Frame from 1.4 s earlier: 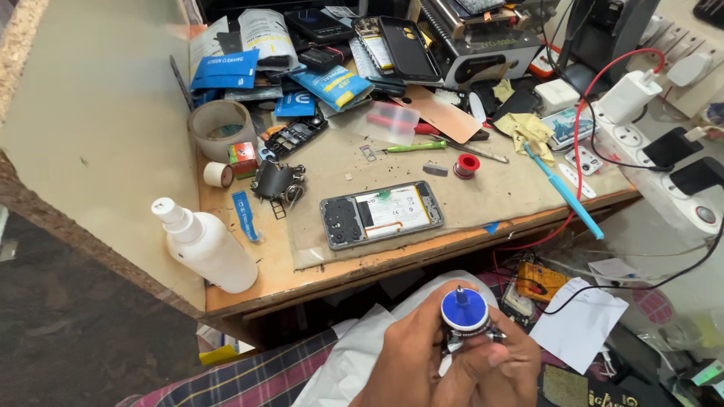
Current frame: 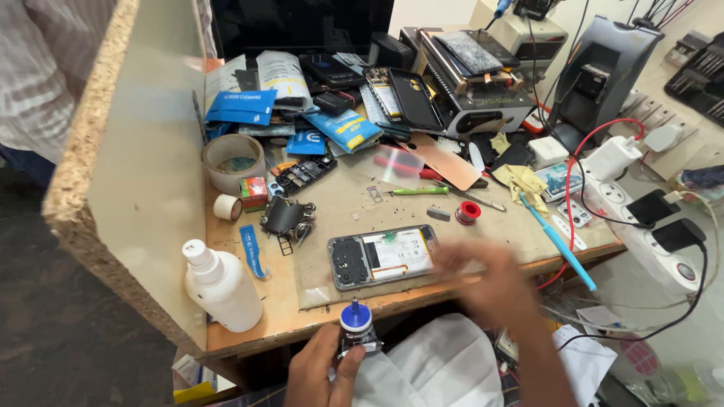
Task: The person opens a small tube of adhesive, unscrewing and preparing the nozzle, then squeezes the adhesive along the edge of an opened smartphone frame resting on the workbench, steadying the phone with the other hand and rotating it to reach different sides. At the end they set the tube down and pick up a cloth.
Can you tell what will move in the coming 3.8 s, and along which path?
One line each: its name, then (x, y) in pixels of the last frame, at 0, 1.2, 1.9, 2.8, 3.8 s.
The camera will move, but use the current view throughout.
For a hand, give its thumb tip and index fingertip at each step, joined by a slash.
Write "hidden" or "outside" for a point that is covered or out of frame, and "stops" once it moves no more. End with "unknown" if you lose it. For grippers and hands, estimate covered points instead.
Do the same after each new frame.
black adhesive tube with blue nozzle: (356, 331) outside outside outside outside
metal tweezers: (480, 200) outside outside (429, 406) outside
left hand: (359, 346)/(352, 329) outside outside outside/(417, 405) outside
right hand: (437, 271)/(437, 261) outside/(421, 387) outside/(421, 403) outside/(444, 385) outside

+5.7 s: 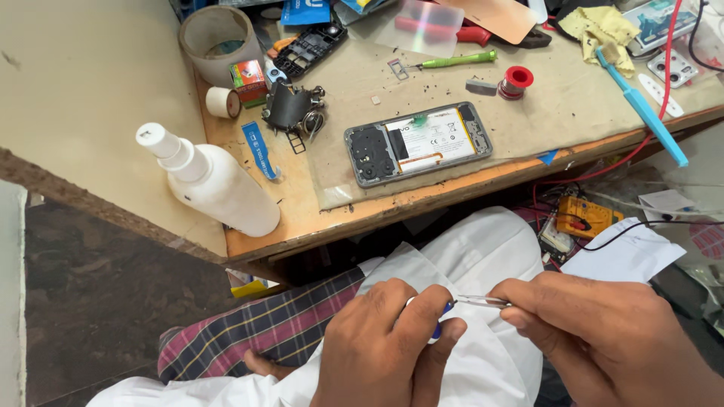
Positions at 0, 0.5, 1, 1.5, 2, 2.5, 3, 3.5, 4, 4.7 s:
black adhesive tube with blue nozzle: (433, 327) (430, 339) (429, 358) (435, 363) (416, 306) (394, 263) (420, 248) (463, 234) (465, 203) (457, 177)
metal tweezers: (492, 302) (490, 314) (495, 328) (492, 334) (559, 117) (563, 76) stops
left hand: (459, 327)/(444, 297) (472, 339)/(447, 316) (480, 366)/(463, 329) (488, 371)/(470, 329) (443, 302)/(444, 304) (377, 228)/(394, 226) (407, 212)/(429, 211) (466, 255)/(455, 235) (471, 212)/(467, 204) (464, 191)/(456, 176)
right hand: (518, 323)/(497, 291) (499, 323)/(494, 304) (499, 338)/(493, 303) (502, 333)/(503, 317) (553, 126)/(559, 115) (439, 313)/(426, 293) (444, 296)/(445, 274) (466, 253)/(474, 203) (492, 218)/(455, 188) (478, 188)/(448, 169)

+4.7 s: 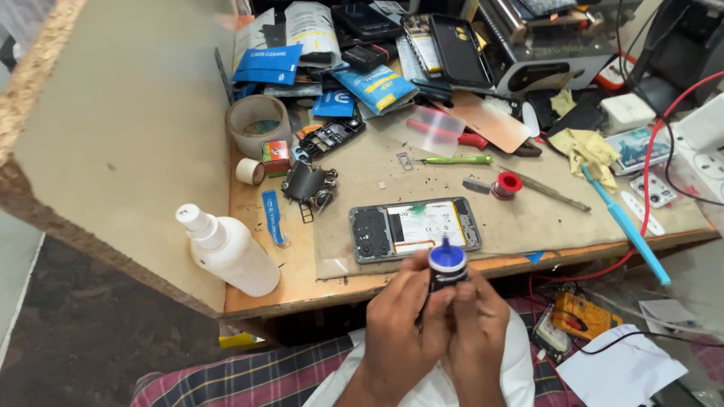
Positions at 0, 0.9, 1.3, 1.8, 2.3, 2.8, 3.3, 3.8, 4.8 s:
black adhesive tube with blue nozzle: (448, 271) (529, 317) (515, 309) (480, 285) (480, 288) (485, 293) (485, 287) (489, 274) (501, 300)
left hand: (451, 289)/(445, 272) (515, 358)/(517, 346) (512, 343)/(480, 307) (485, 302)/(474, 307) (480, 302)/(481, 308) (488, 308)/(475, 326) (476, 303)/(462, 289) (477, 294)/(471, 282) (492, 332)/(478, 302)
right hand: (468, 283)/(443, 259) (516, 343)/(514, 303) (519, 322)/(493, 294) (484, 299)/(476, 287) (487, 304)/(481, 294) (494, 304)/(487, 298) (491, 296)/(489, 284) (566, 256)/(524, 225) (542, 252)/(507, 249)

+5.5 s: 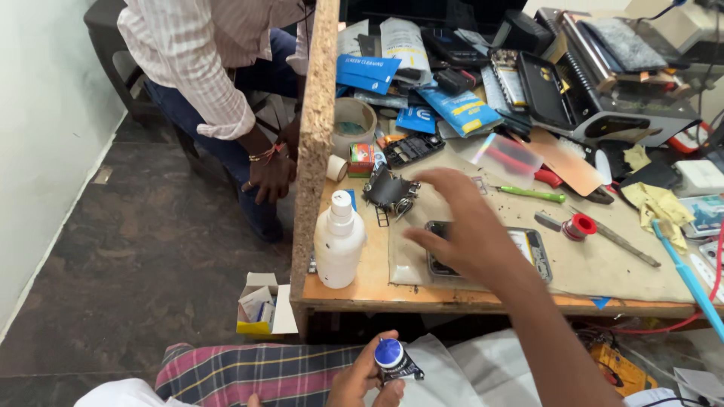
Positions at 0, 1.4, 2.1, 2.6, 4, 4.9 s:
black adhesive tube with blue nozzle: (395, 363) (416, 367) (413, 374) (417, 390) outside outside
thin metal pin: hidden hidden hidden (371, 160) outside outside
left hand: (398, 380)/(386, 337) (418, 388)/(409, 337) (418, 401)/(410, 340) outside/(420, 354) outside/(438, 392) outside
right hand: (415, 236)/(427, 187) (386, 173)/(381, 157) (377, 174)/(379, 166) (375, 161)/(377, 156) outside/(517, 395) outside

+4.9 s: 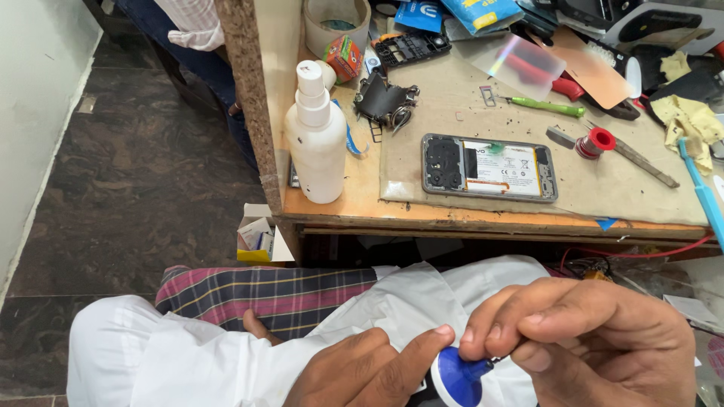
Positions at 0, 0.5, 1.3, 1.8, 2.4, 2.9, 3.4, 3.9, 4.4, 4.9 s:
black adhesive tube with blue nozzle: (448, 382) (458, 395) (426, 335) (433, 345) (425, 344) (399, 316) (491, 306) (515, 350) (541, 366) (582, 291)
thin metal pin: (503, 356) (486, 324) (467, 289) (477, 299) hidden hidden hidden hidden hidden hidden
left hand: (413, 377)/(431, 324) (423, 400)/(435, 349) (418, 352)/(422, 284) (431, 353)/(429, 287) (426, 366)/(428, 291) (406, 333)/(405, 269) (500, 335)/(490, 243) (492, 341)/(521, 304) (507, 362)/(528, 314) (556, 308)/(571, 277)
right hand: (527, 343)/(531, 329) (528, 355)/(526, 347) (480, 282)/(492, 273) (498, 299)/(509, 294) (487, 252)/(492, 245) (408, 86)/(407, 58) (504, 323)/(495, 302) (501, 347)/(506, 317) (517, 342)/(530, 321) (668, 239)/(593, 272)

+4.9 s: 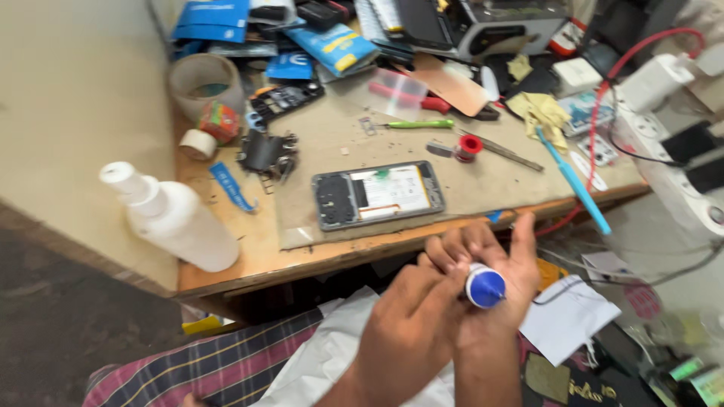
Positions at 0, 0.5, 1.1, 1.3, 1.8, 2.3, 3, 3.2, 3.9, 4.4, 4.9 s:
black adhesive tube with blue nozzle: (481, 285) (515, 309) (519, 375) (511, 378) (462, 335) (446, 257) (354, 155) (356, 159) (353, 163) (357, 165) (363, 164)
left hand: (464, 307)/(463, 277) (503, 232)/(515, 221) (542, 251)/(540, 274) (535, 257)/(540, 270) (470, 248)/(475, 264) (420, 285)/(410, 229) (362, 242)/(284, 157) (363, 242)/(282, 156) (362, 241)/(285, 158) stops
right hand: (537, 218)/(487, 264) (600, 240)/(533, 286) (547, 268)/(517, 248) (531, 282)/(507, 258) (491, 257)/(466, 255) (514, 188)/(460, 243) (334, 90)/(361, 136) (337, 92)/(367, 137) (334, 102)/(360, 139) (342, 112)/(370, 142) (347, 109)/(375, 141)

